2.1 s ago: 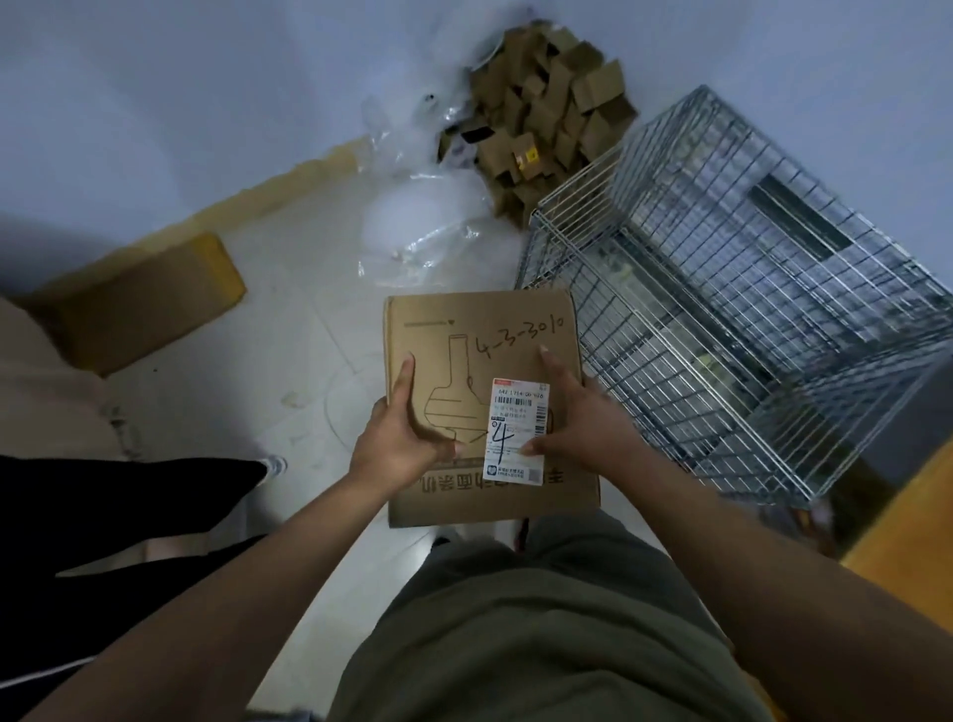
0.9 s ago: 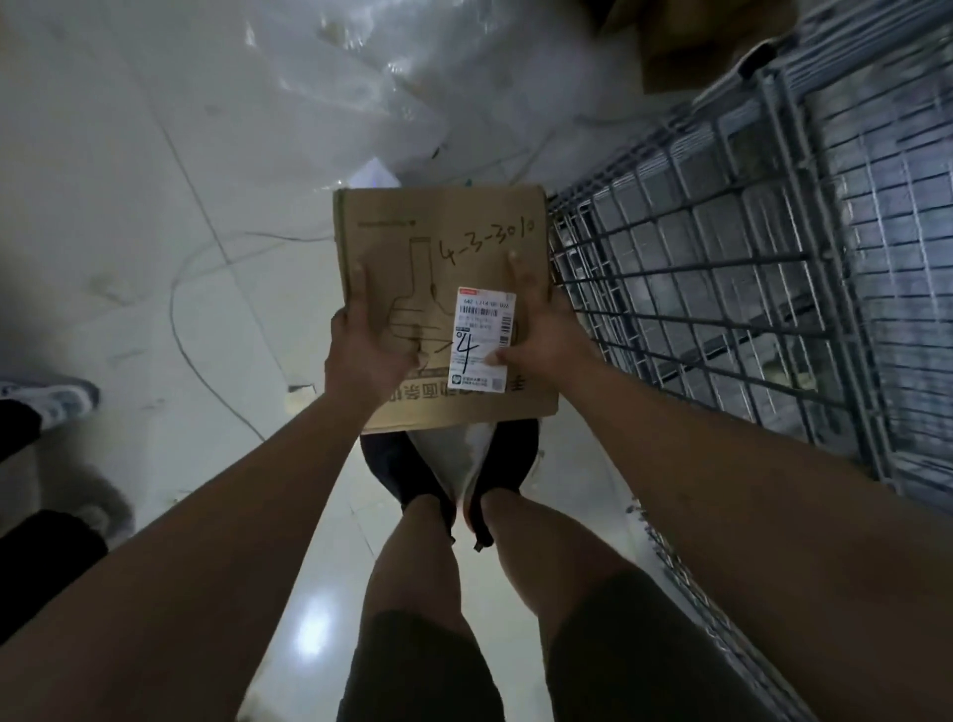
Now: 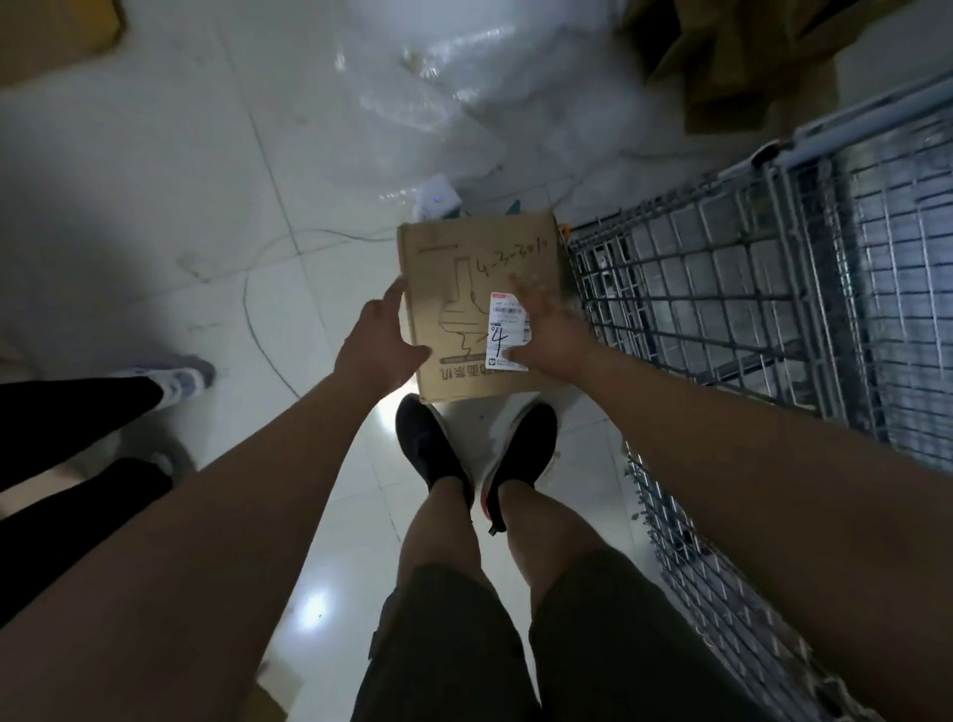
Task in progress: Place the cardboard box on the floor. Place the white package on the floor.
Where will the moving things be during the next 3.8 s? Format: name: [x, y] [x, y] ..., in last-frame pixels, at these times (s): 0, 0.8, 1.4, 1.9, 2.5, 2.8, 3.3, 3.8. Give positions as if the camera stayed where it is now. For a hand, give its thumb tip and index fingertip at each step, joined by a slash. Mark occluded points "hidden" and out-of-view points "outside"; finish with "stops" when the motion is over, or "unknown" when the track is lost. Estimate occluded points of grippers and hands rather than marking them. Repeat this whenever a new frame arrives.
left hand: [432, 350]/[398, 276] outside outside outside outside outside outside outside
right hand: [507, 357]/[512, 271] outside outside outside outside outside outside outside

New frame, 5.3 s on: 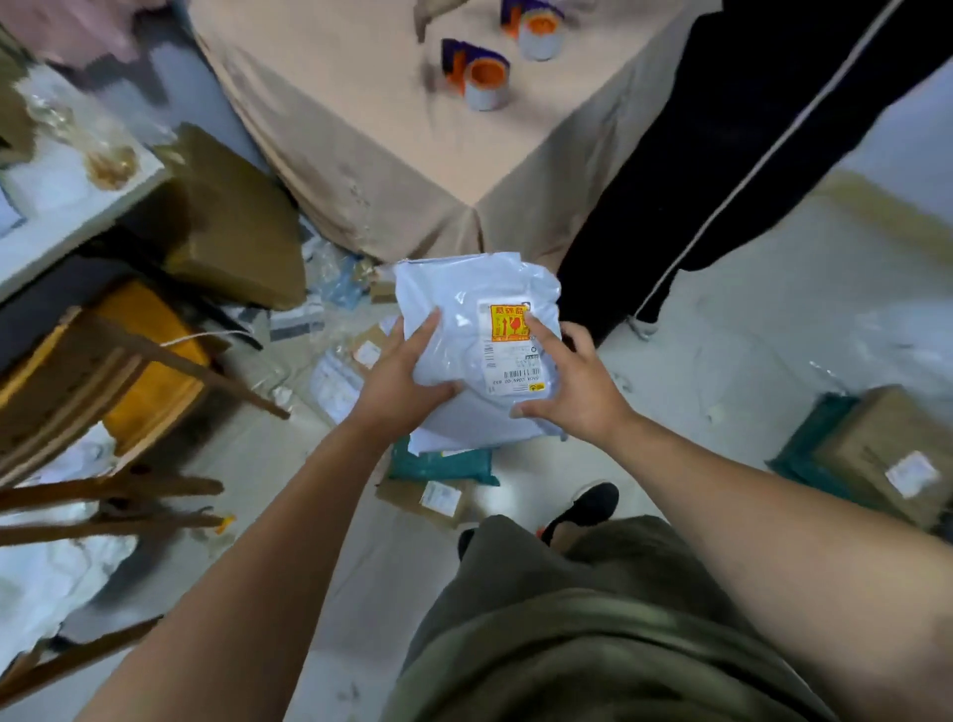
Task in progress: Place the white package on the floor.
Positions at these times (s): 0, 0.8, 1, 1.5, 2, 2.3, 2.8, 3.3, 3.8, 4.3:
white package with yellow fragile sticker: [476, 350] [830, 468] [915, 516] outside outside outside [934, 447] [892, 451] [899, 510] [833, 567]
left hand: [458, 383]/[434, 307] [856, 469]/[891, 421] outside outside outside outside outside [914, 435]/[909, 404] [923, 486]/[926, 466] [858, 550]/[851, 525]
right hand: [512, 416]/[531, 315] [894, 559]/outside outside outside outside outside outside [937, 475]/outside outside [877, 597]/[915, 590]

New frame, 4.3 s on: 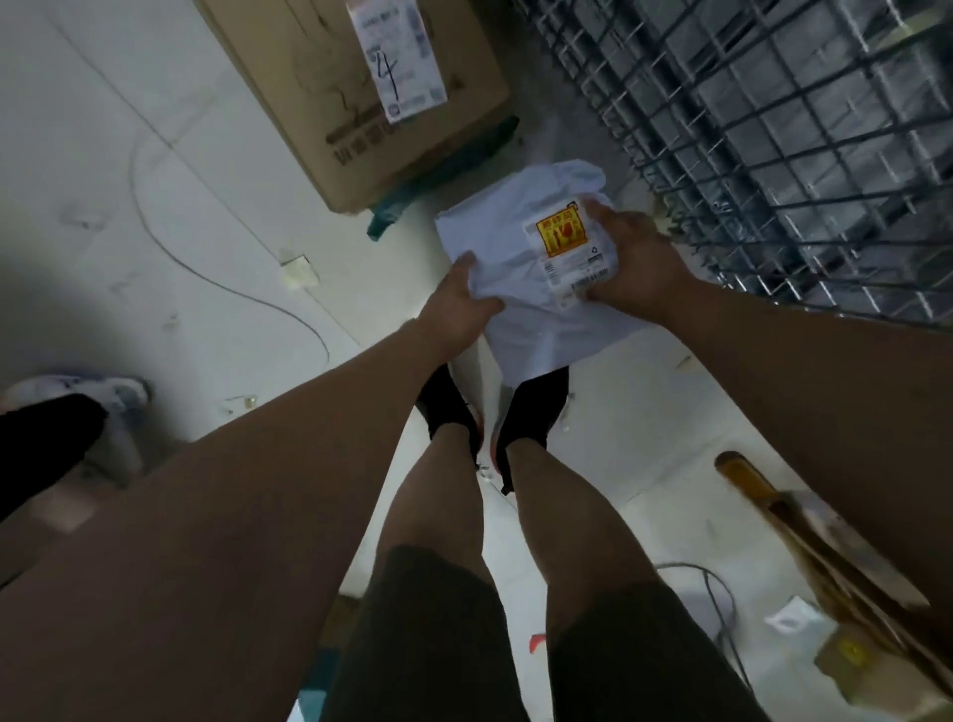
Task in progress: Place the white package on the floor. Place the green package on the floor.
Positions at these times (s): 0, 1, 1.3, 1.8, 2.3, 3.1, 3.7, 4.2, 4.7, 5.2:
white package with yellow fragile sticker: [539, 268] [493, 221] [503, 244] stops
green plastic package with white label: [317, 685] [317, 685] [317, 685] [317, 685] [317, 685] [317, 685] [297, 701] [306, 663] outside outside
left hand: [502, 298]/[467, 253] [474, 272]/[458, 235] [446, 265]/[427, 211] unknown
right hand: [584, 293]/[595, 199] [523, 247]/[528, 182] [529, 246]/[526, 189] unknown

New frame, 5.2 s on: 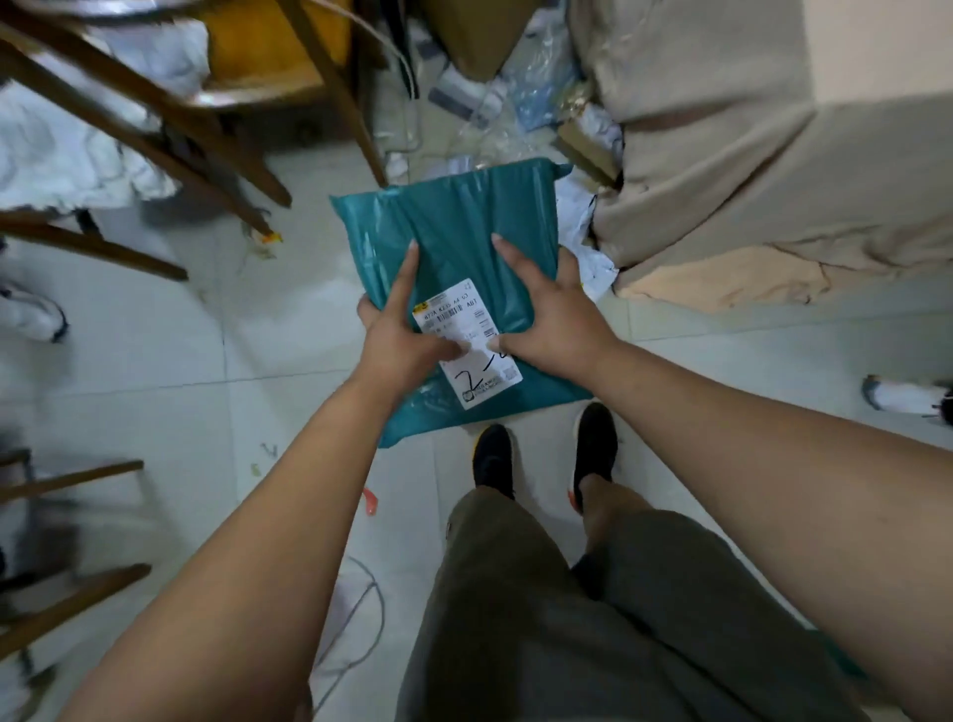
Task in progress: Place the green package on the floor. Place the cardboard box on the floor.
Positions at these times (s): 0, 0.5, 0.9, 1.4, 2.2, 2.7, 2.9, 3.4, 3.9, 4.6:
green plastic package with white label: [465, 298] [689, 432] outside outside outside outside outside outside outside outside
left hand: [458, 344]/[410, 243] [616, 474]/[684, 308] outside outside outside outside outside outside outside outside
right hand: [490, 347]/[502, 235] [674, 503]/[814, 368] outside outside outside outside outside outside outside outside

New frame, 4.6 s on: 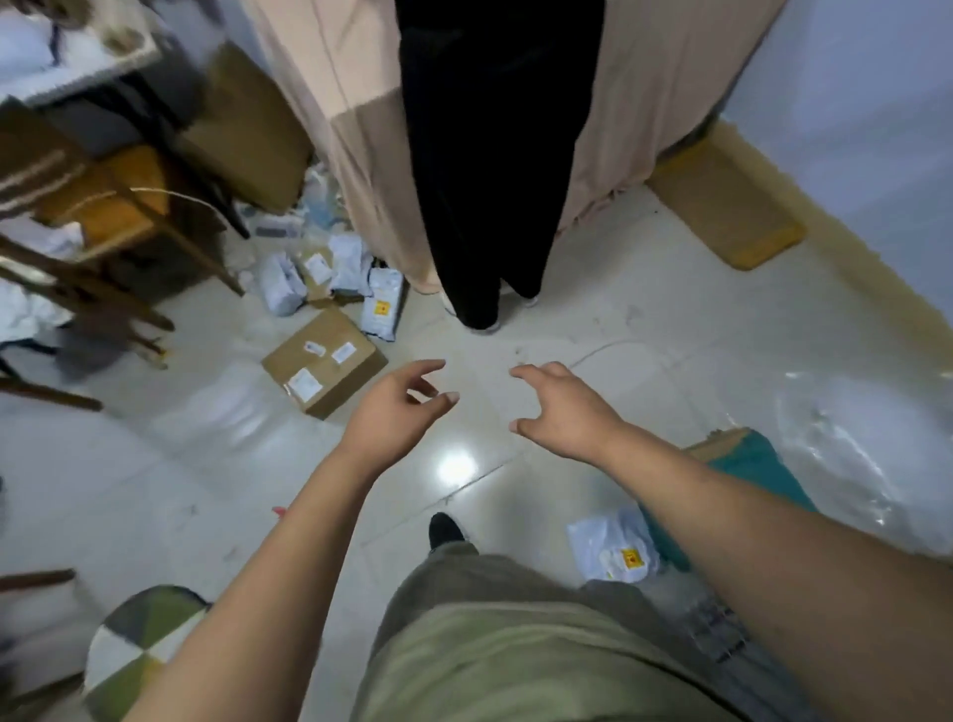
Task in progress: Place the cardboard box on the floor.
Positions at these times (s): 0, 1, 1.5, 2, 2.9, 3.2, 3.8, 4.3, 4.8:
taped cardboard box marked 2-4: [323, 362] [323, 362] [323, 362] [323, 362] [289, 336] [225, 302] [83, 217] [134, 209] [297, 290]
left hand: [458, 388]/[448, 360] [208, 344]/[171, 319] [186, 323]/[167, 307] [268, 356]/[257, 342] [282, 358]/[246, 337] [212, 325]/[178, 303] [51, 250]/[3, 199] [95, 232]/[68, 159] [242, 282]/[280, 215]
right hand: [511, 424]/[514, 367] [294, 324]/[273, 283] [245, 305]/[227, 275] [310, 329]/[305, 301] [314, 337]/[305, 302] [255, 307]/[246, 266] [119, 234]/[128, 172] [159, 247]/[194, 173] [296, 348]/[371, 294]

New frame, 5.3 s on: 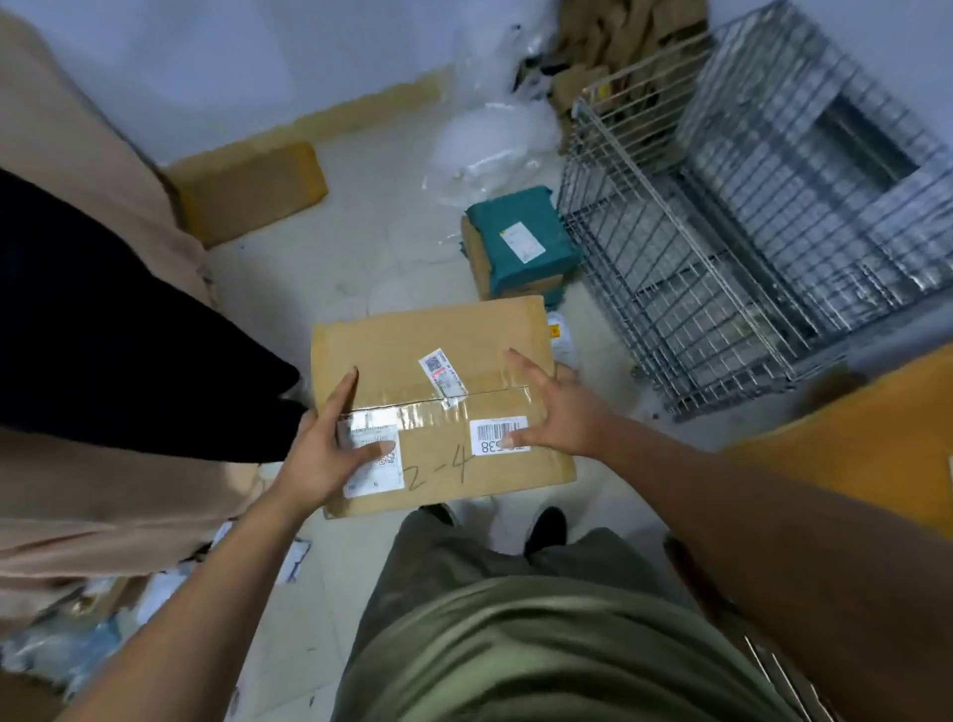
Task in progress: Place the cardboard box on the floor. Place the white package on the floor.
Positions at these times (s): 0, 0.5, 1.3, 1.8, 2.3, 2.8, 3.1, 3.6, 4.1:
taped cardboard box marked 2-4: [442, 405] [491, 333] [457, 310] [445, 348] [464, 349] stops
left hand: [393, 447]/[353, 368] [432, 325]/[425, 254] [414, 290]/[408, 234] [422, 312]/[408, 288] [448, 318]/[442, 290] [444, 313]/[441, 290] [429, 299]/[417, 276] [353, 292]/[326, 286] [205, 623]/[168, 643]
right hand: [501, 444]/[509, 348] [526, 360]/[566, 277] [477, 313]/[515, 257] [438, 353]/[488, 331] [449, 358]/[495, 354] [453, 328]/[473, 320] [440, 304]/[444, 286] [366, 285]/[338, 260] [277, 518]/[219, 521]

